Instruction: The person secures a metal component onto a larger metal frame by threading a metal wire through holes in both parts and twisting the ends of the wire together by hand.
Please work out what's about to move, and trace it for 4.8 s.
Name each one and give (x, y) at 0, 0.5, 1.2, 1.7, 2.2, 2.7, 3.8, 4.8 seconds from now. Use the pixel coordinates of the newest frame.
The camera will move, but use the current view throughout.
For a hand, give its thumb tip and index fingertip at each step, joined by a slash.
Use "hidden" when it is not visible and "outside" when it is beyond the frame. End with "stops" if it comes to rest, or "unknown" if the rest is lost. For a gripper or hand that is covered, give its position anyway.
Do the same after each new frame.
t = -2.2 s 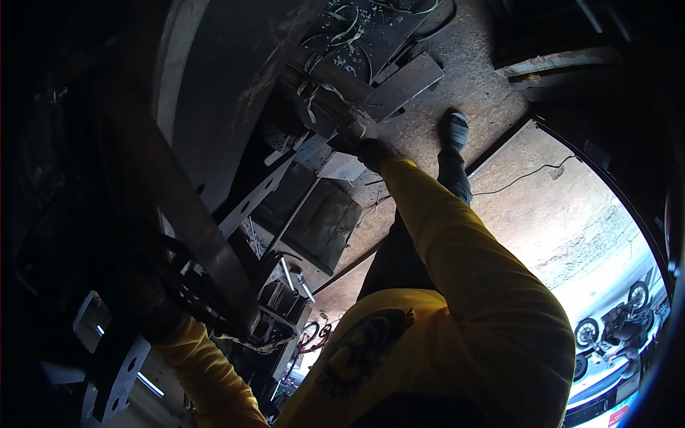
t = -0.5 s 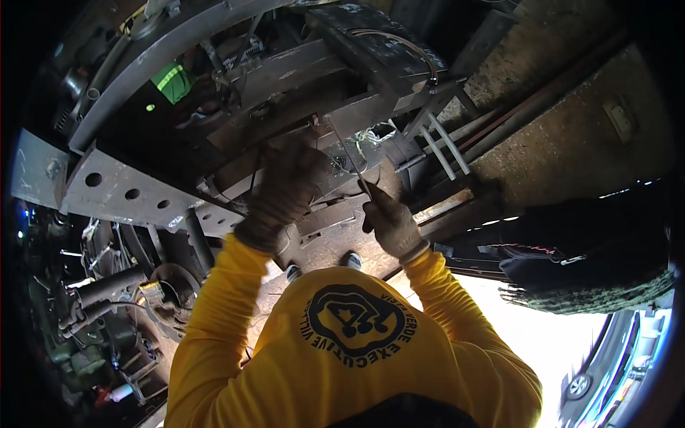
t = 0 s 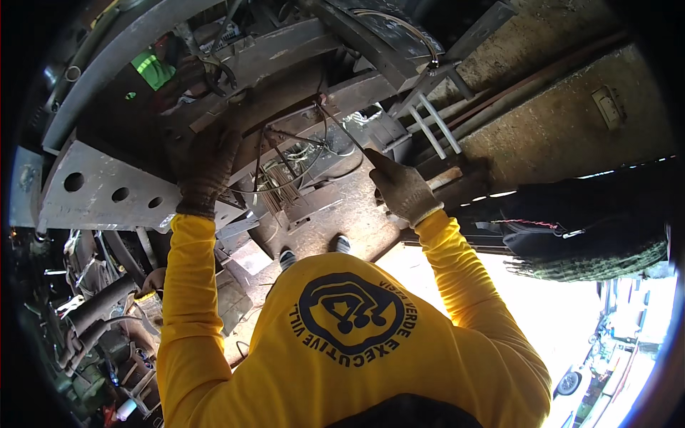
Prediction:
thin metal rod: (366, 154) (368, 156) (364, 155) (363, 160) (367, 166) (362, 172) (355, 168) (340, 163)
right hand: (375, 174)/(369, 152) (374, 181)/(368, 156) (372, 188)/(369, 175) (360, 189)/(361, 164) (362, 181)/(361, 160) (379, 165)/(351, 166) (347, 166)/(332, 158) (327, 174)/(315, 152)

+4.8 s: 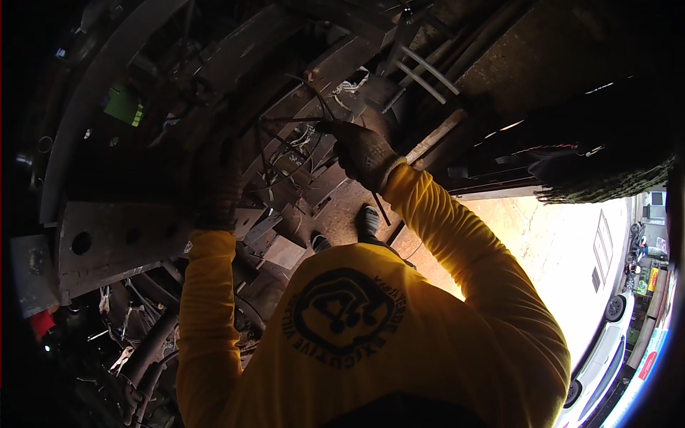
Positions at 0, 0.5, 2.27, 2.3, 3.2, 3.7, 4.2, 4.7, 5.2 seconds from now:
thin metal rod: (345, 134) (329, 128) (327, 111) (327, 111) (325, 110) (325, 106) (318, 98) (313, 94) (304, 91)
left hand: (236, 140)/(229, 129) (241, 142)/(229, 126) (234, 140)/(226, 133) (234, 141)/(225, 133) (232, 143)/(224, 138) (239, 154)/(232, 143) (231, 150)/(226, 140) stops
right hand: (336, 148)/(316, 131) (328, 128)/(314, 130) (325, 129)/(312, 126) (326, 130)/(312, 128) (330, 146)/(309, 129) (335, 122)/(305, 138) (318, 137)/(305, 126) (332, 108)/(302, 130) (328, 114)/(303, 135)

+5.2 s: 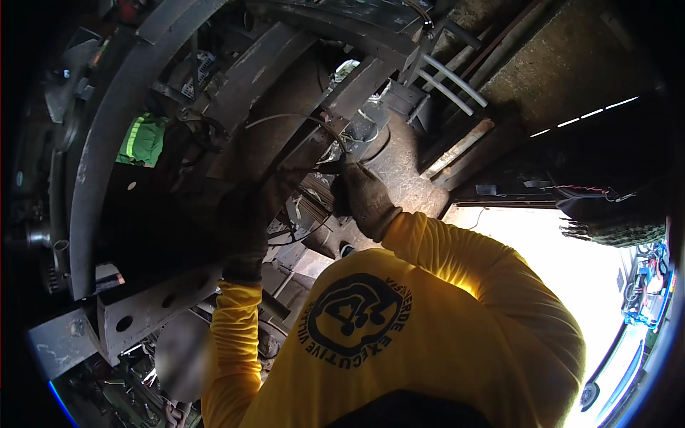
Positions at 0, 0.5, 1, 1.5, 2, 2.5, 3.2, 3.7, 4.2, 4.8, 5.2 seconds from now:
thin metal rod: (323, 126) (320, 121) (313, 118) (318, 121) (329, 128) (391, 201) (388, 176) (388, 176) (381, 179) (367, 165) (351, 165)
left hand: (255, 197)/(249, 184) (252, 194)/(248, 184) (249, 197)/(245, 187) (252, 206)/(251, 192) (252, 193)/(244, 184) (384, 211)/(384, 191) (400, 241)/(385, 200) (394, 235)/(380, 190) (394, 237)/(380, 201) (382, 242)/(374, 214) (344, 247)/(346, 220)
right hand: (350, 152)/(325, 173) (346, 144)/(326, 156) (349, 141)/(327, 158) (355, 142)/(328, 169) (351, 165)/(344, 165) (386, 249)/(382, 224) (389, 201)/(380, 195) (392, 182)/(381, 192) (387, 181)/(369, 189) (360, 123)/(318, 155) (354, 130)/(320, 154)

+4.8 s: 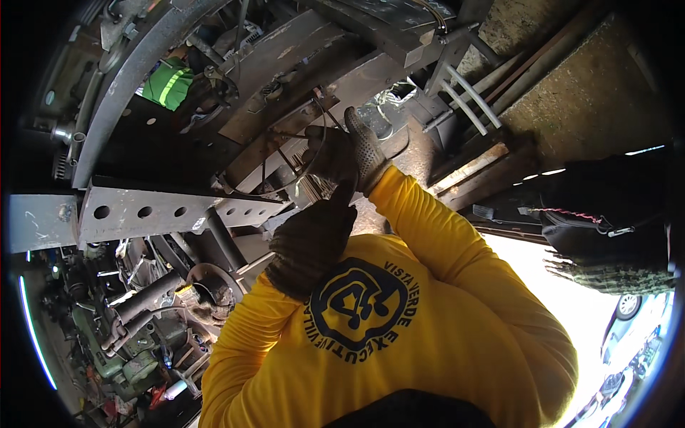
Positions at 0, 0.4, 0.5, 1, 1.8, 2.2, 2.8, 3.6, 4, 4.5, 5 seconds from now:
thin metal rod: (349, 144) (336, 142) (338, 141) (333, 127) (334, 133) (329, 130) (332, 125) (324, 108) stops
left hand: (345, 219)/(344, 192) (308, 215)/(316, 190) (324, 208)/(326, 181) (314, 197)/(317, 165) (331, 185)/(329, 161) (311, 186)/(318, 158) (328, 169)/(328, 147) (323, 162)/(320, 142) (316, 165)/(319, 136) stops
right hand: (354, 108)/(308, 128) (349, 114)/(312, 129) (347, 105)/(307, 125) (352, 111)/(310, 126) (348, 128)/(315, 131) (332, 132)/(312, 132) (338, 129)/(311, 132) (333, 124)/(307, 128) (329, 127)/(310, 133) stops

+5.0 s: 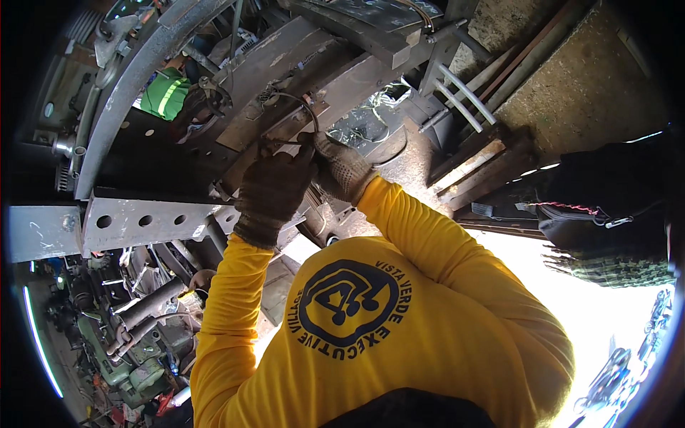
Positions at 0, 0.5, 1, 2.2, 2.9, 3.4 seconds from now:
thin metal rod: (311, 110) (311, 108) (292, 102) outside hidden hidden
left hand: (307, 167)/(309, 143) (312, 167)/(308, 146) (241, 152)/(243, 139) (238, 146)/(233, 135) (241, 145)/(240, 142) (232, 164)/(234, 149)
right hand: (318, 135)/(303, 137) (320, 132)/(301, 137) (381, 103)/(362, 95) (418, 18)/(419, 8) (446, 53)/(453, 49) (358, 230)/(358, 229)

